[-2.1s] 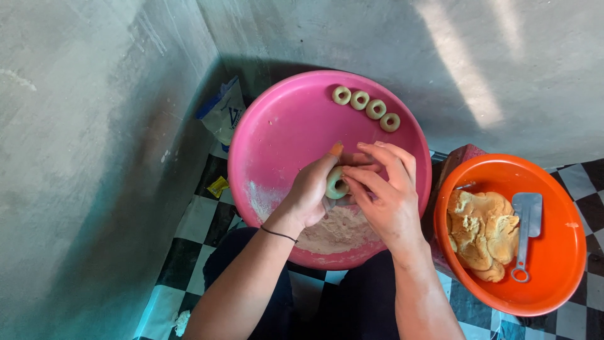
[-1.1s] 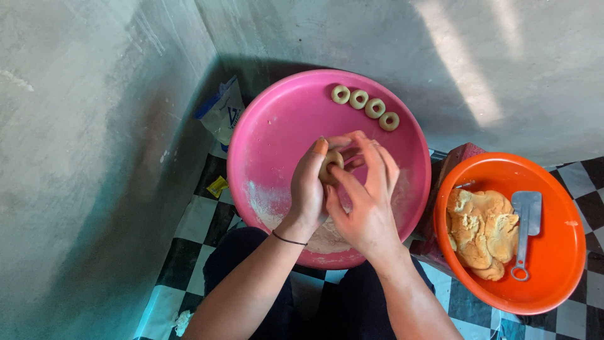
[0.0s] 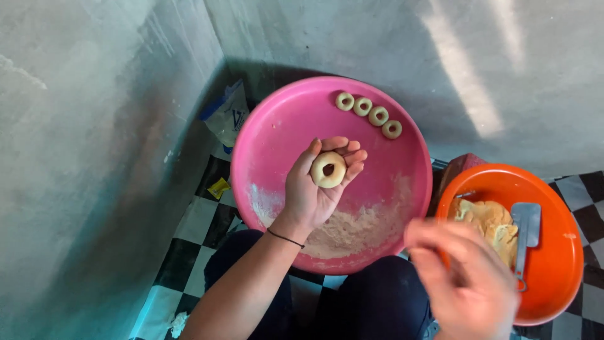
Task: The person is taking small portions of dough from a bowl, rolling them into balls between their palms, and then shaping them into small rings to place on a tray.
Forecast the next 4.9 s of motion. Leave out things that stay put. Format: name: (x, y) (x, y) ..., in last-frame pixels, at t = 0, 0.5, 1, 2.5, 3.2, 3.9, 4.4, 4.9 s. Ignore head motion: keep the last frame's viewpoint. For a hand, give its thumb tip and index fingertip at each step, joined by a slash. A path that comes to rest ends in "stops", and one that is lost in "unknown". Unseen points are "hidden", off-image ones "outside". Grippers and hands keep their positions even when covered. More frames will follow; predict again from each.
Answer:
left hand: (315, 143)/(341, 144) (318, 142)/(344, 139) (319, 141)/(345, 139) (322, 146)/(349, 140) (332, 149)/(359, 153) (327, 146)/(350, 150) stops

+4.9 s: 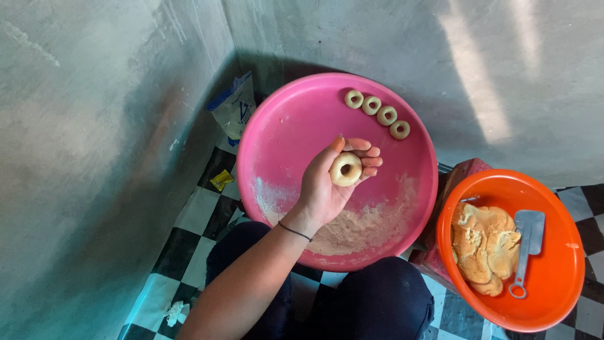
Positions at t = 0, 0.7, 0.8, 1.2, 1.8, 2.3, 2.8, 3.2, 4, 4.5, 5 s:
left hand: (339, 140)/(364, 144) (343, 139)/(365, 131) (336, 137)/(358, 130) (341, 142)/(365, 148) (332, 141)/(356, 145) (337, 141)/(364, 148) (342, 149)/(361, 156) (341, 145)/(361, 157) (346, 140)/(372, 140) (341, 142)/(368, 153) (345, 146)/(362, 160)
right hand: (597, 326)/(594, 295) (339, 185)/(343, 170) (338, 178)/(346, 163) (336, 183)/(341, 176) (355, 182)/(352, 171) (342, 192)/(345, 175) (337, 188)/(342, 174) (347, 192)/(346, 176) (347, 187)/(347, 175) (345, 185)/(345, 175) (340, 190)/(344, 178)

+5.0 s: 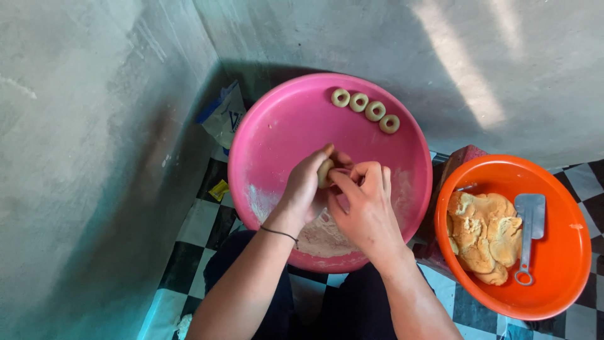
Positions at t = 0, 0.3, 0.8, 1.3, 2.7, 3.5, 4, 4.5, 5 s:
small dough ring: (327, 174) (330, 173) (329, 172) (300, 154) (305, 154) (313, 163) (318, 164) (305, 156) (307, 159)
left hand: (329, 144)/(348, 156) (329, 141)/(355, 149) (332, 147)/(354, 156) (290, 128)/(308, 125) (274, 125)/(316, 113) (294, 131)/(337, 118) (298, 128)/(334, 114) (279, 125)/(319, 112) (296, 132)/(322, 104)
right hand: (328, 189)/(330, 177) (331, 188)/(331, 175) (332, 188)/(330, 174) (377, 135)/(375, 117) (299, 187)/(305, 146) (314, 180)/(312, 145) (338, 161)/(330, 134) (332, 171)/(326, 135) (330, 181)/(319, 142)

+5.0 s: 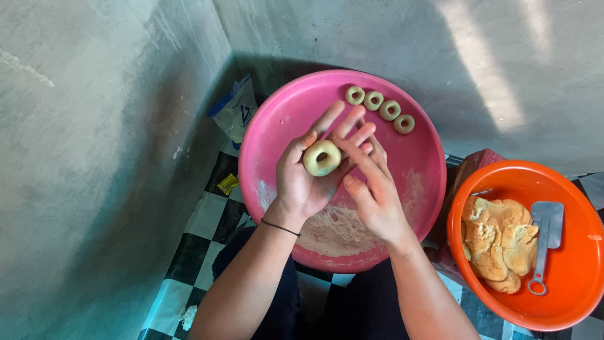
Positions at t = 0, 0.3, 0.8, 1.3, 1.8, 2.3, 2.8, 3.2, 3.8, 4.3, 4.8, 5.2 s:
small dough ring: (322, 158) (331, 164) (314, 153) (310, 153) (310, 153) (327, 160) (335, 163) (322, 157) (359, 151) (380, 155) (415, 141) (418, 142)
left hand: (312, 130)/(338, 103) (321, 126)/(361, 115) (301, 123)/(331, 102) (287, 124)/(320, 107) (290, 123)/(326, 109) (326, 133)/(354, 126) (335, 131)/(364, 130) (312, 128)/(338, 128) (360, 138)/(346, 125) (374, 155)/(366, 130) (386, 162)/(376, 142) (362, 114)/(363, 129)
right hand: (344, 181)/(335, 141) (344, 183)/(338, 145) (334, 179)/(334, 136) (327, 188)/(327, 143) (334, 185)/(329, 146) (321, 179)/(326, 156) (325, 181)/(337, 164) (344, 171)/(341, 151) (374, 153)/(371, 150) (385, 165)/(380, 155) (419, 147)/(415, 145) (354, 137)/(363, 112)

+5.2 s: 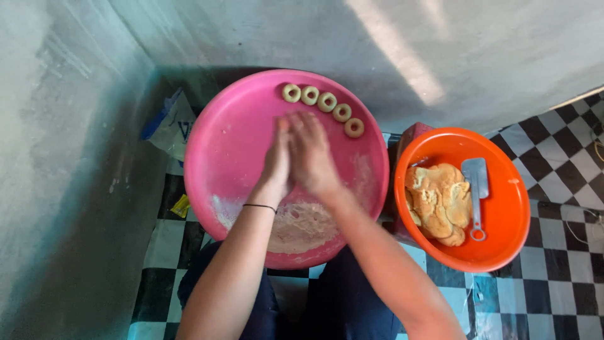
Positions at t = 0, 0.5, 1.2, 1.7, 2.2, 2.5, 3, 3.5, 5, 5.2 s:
small lump of dough: hidden hidden hidden hidden hidden hidden hidden (368, 157) (318, 150) (309, 143)
left hand: (283, 114)/(295, 127) (289, 133)/(302, 129) (445, 199)/(463, 176) (423, 174)/(418, 167) (430, 185)/(437, 174) (436, 182)/(434, 176) (446, 184)/(443, 182) (384, 142)/(384, 127) (331, 148)/(331, 143) (314, 131)/(318, 127)
right hand: (287, 136)/(289, 111) (355, 143)/(346, 128) (471, 198)/(481, 184) (436, 165)/(440, 156) (439, 164)/(440, 171) (441, 161)/(444, 174) (447, 161)/(447, 173) (438, 157)/(442, 150) (399, 164)/(401, 157) (462, 192)/(456, 175)

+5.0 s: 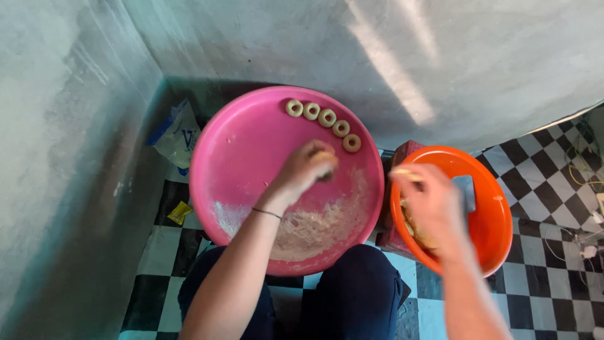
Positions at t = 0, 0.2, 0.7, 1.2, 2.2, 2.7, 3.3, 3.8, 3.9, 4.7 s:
small lump of dough: (323, 161) (315, 153) (309, 162) (312, 157) (316, 150) (312, 151) (321, 150) hidden hidden hidden
left hand: (335, 160)/(335, 156) (321, 143)/(324, 140) (310, 125)/(313, 145) (315, 142)/(328, 140) (321, 141)/(318, 138) (324, 141)/(320, 142) (327, 140)/(333, 137) (300, 113)/(303, 146) (296, 116)/(305, 146) (283, 125)/(314, 119)
right hand: (396, 177)/(398, 171) (452, 209)/(448, 193) (345, 130)/(347, 107) (298, 144)/(303, 118) (327, 143)/(326, 134) (326, 149)/(325, 141) (453, 206)/(455, 202) (357, 110)/(360, 91) (349, 114)/(350, 97) (296, 143)/(308, 112)

